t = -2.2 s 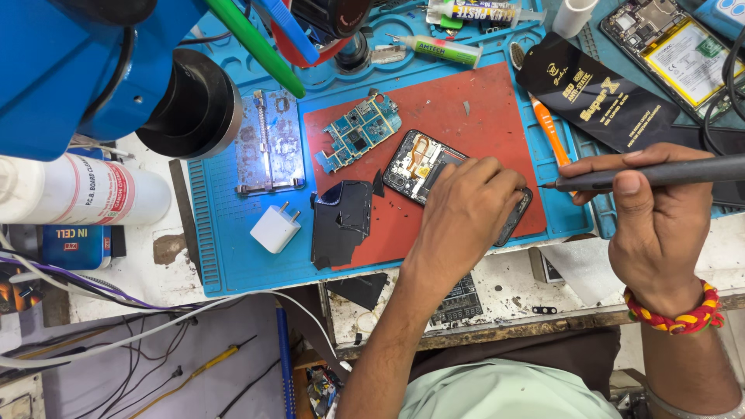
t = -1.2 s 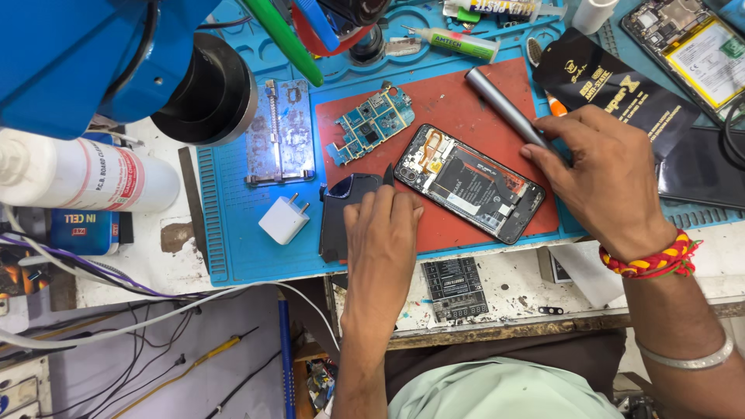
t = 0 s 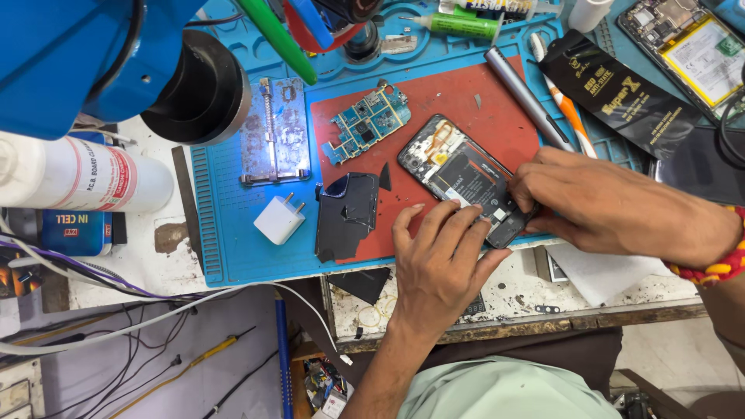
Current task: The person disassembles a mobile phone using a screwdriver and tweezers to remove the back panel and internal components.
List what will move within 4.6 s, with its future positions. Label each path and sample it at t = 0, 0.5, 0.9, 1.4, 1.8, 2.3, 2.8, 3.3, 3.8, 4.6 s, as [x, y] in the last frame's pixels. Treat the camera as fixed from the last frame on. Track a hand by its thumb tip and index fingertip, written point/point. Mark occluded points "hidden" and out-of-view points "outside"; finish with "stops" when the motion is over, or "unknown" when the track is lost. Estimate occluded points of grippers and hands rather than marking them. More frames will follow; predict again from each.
small black speaker cover: [511, 226] [505, 234] [502, 233] [502, 232] [501, 232] [496, 237] [490, 224] [387, 202] [382, 198] [382, 198]
left hand: [508, 254]/[486, 225] [502, 259]/[484, 235] [503, 255]/[487, 223] [503, 254]/[487, 221] [503, 253]/[488, 225] [503, 255]/[487, 229] [495, 252]/[478, 229] [387, 219]/[378, 209] [370, 219]/[360, 209] [445, 208]/[433, 192]
right hand: [529, 234]/[526, 207] [522, 249]/[517, 220] [518, 250]/[510, 218] [514, 247]/[508, 221] [524, 244]/[518, 221] [530, 256]/[504, 235] [532, 240]/[517, 198] [536, 227]/[537, 193] [539, 222]/[549, 197] [516, 192]/[522, 184]

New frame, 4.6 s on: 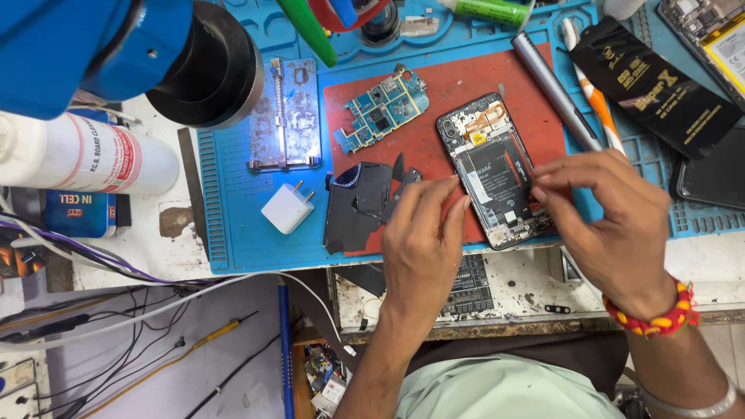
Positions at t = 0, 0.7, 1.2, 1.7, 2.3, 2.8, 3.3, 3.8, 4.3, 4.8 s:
opened black smartphone: [496, 171] [480, 175] [488, 182] [492, 174] [493, 174] [489, 181] [495, 178] [492, 183] [490, 181] [495, 173]
left hand: [464, 200]/[452, 183] [448, 180]/[439, 164] [449, 179]/[443, 163] [451, 179]/[443, 164] [451, 179]/[442, 165] [457, 177]/[443, 158] [456, 180]/[443, 155] [456, 174]/[443, 153] [454, 164]/[442, 159] [453, 149]/[440, 152]
right hand: [540, 186]/[547, 178] [479, 156]/[456, 135] [485, 175]/[464, 154] [482, 178]/[465, 164] [479, 178]/[470, 163] [490, 174]/[482, 159] [479, 182]/[459, 164] [479, 177]/[472, 161] [479, 168]/[474, 157] [487, 142]/[498, 119]

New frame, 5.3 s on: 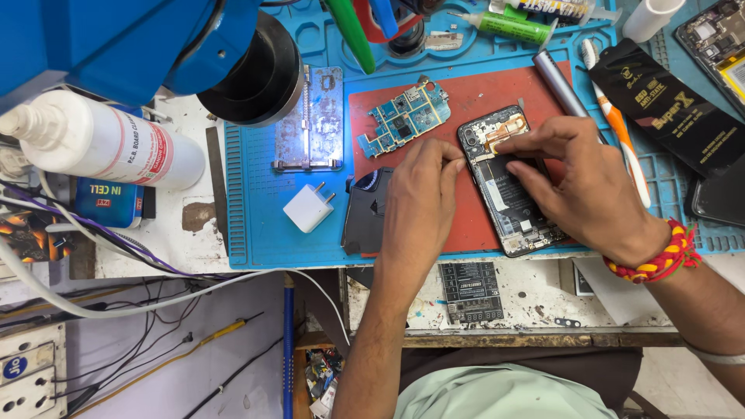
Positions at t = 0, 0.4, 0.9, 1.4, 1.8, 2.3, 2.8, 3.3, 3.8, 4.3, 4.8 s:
opened black smartphone: [510, 182] [499, 181] [499, 185] [501, 179] [516, 174] [501, 181] [498, 190] [498, 197] [495, 197] [498, 194] [499, 189]
small shiny metal bracket: [478, 157] [477, 158] [474, 160] [441, 167] stops
left hand: [458, 160]/[449, 161] [459, 167]/[452, 164] [471, 173]/[466, 159] [418, 183]/[412, 162] [492, 198]/[468, 171] [488, 189]/[489, 172] [489, 198]/[488, 180] [489, 199]/[488, 175] stops
right hand: [511, 165]/[541, 128] [485, 153]/[499, 142] [487, 165]/[524, 146] [483, 228]/[535, 166] [495, 222]/[596, 182] [577, 197]/[587, 169] [545, 164]/[564, 146] [520, 167]/[527, 158] [515, 175]/[531, 172] [526, 155]/[562, 149] [538, 157]/[533, 139]

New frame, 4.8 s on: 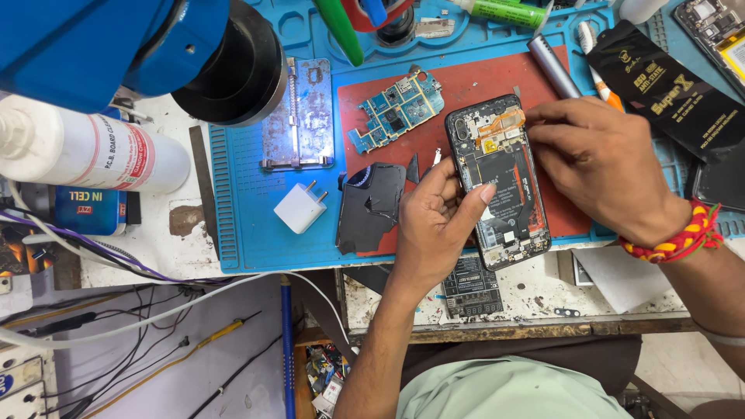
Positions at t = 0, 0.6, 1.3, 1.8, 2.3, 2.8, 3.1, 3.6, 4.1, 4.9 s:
left hand: [488, 189]/[487, 164] [495, 193]/[490, 170] [498, 198]/[492, 170] [495, 198]/[493, 167] [496, 197]/[496, 173] [497, 198]/[496, 174] [497, 197]/[497, 175] [495, 198]/[494, 176] [494, 197]/[490, 168] [500, 202]/[488, 159]
right hand: [537, 148]/[532, 130] [531, 159]/[527, 144] [533, 166]/[532, 150] [575, 145]/[566, 110] [541, 174]/[537, 129] [541, 171]/[538, 126] [539, 171]/[538, 129] [535, 164]/[534, 131] [523, 151]/[519, 125] [492, 181]/[495, 158]

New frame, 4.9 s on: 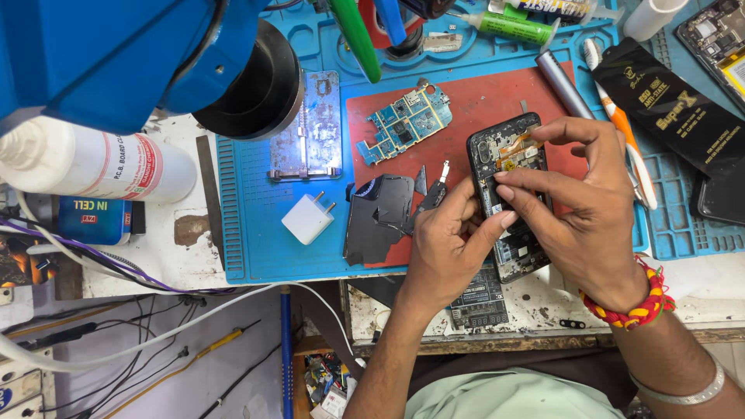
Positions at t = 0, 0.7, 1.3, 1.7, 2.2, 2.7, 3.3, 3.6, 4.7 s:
opened black smartphone: [510, 196] [518, 201] [522, 198] [520, 195] [509, 187] [506, 181] [495, 229] [484, 233] [476, 235]
black phone display panel: hidden hidden hidden hidden hidden hidden [495, 229] [484, 233] [476, 235]
left hand: [512, 216]/[499, 173] [520, 223]/[507, 175] [520, 221]/[509, 182] [505, 211]/[505, 178] [493, 205]/[493, 172] [504, 219]/[490, 177] [414, 198]/[491, 154] [413, 195]/[479, 158] [412, 194]/[467, 151]
right hand: [503, 195]/[507, 172] [509, 197]/[513, 174] [547, 209]/[556, 196] [572, 309]/[563, 288] [581, 310]/[573, 281] [504, 268]/[527, 206] [566, 258]/[503, 249] [570, 271]/[560, 233] outside

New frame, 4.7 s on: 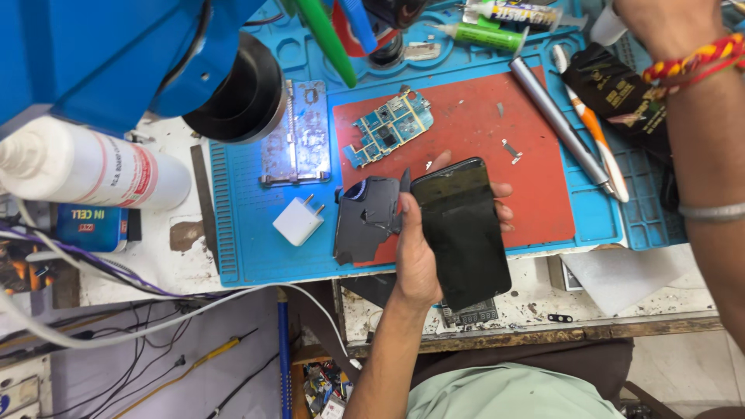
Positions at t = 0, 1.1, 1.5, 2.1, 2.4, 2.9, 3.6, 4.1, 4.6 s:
opened black smartphone: [461, 234] [473, 247] [480, 247] [482, 250] [482, 251] [486, 250] [478, 237] [476, 238] [466, 236]
red patterned tweezers: hidden [602, 143] [593, 196] [589, 209] [593, 137] [577, 118] [598, 192] [618, 257] [667, 224]
black phone display panel: [461, 234] [473, 247] [480, 247] [482, 250] [482, 253] [488, 254] [484, 253] [494, 267] [553, 279]
left hand: [399, 197]/[450, 155] [416, 195]/[483, 170] [425, 198]/[486, 172] [430, 201]/[488, 171] [439, 207]/[491, 174] [444, 206]/[495, 183] [433, 219]/[481, 175] [419, 206]/[481, 173] [409, 204]/[455, 157]
right hand: [587, 8]/[588, 6] [548, 172]/[588, 129] [533, 195]/[552, 175] [532, 203]/[538, 192] [537, 178]/[549, 163] [532, 179]/[538, 161] [559, 186]/[554, 155] [552, 251]/[563, 210] [626, 252]/[653, 217]

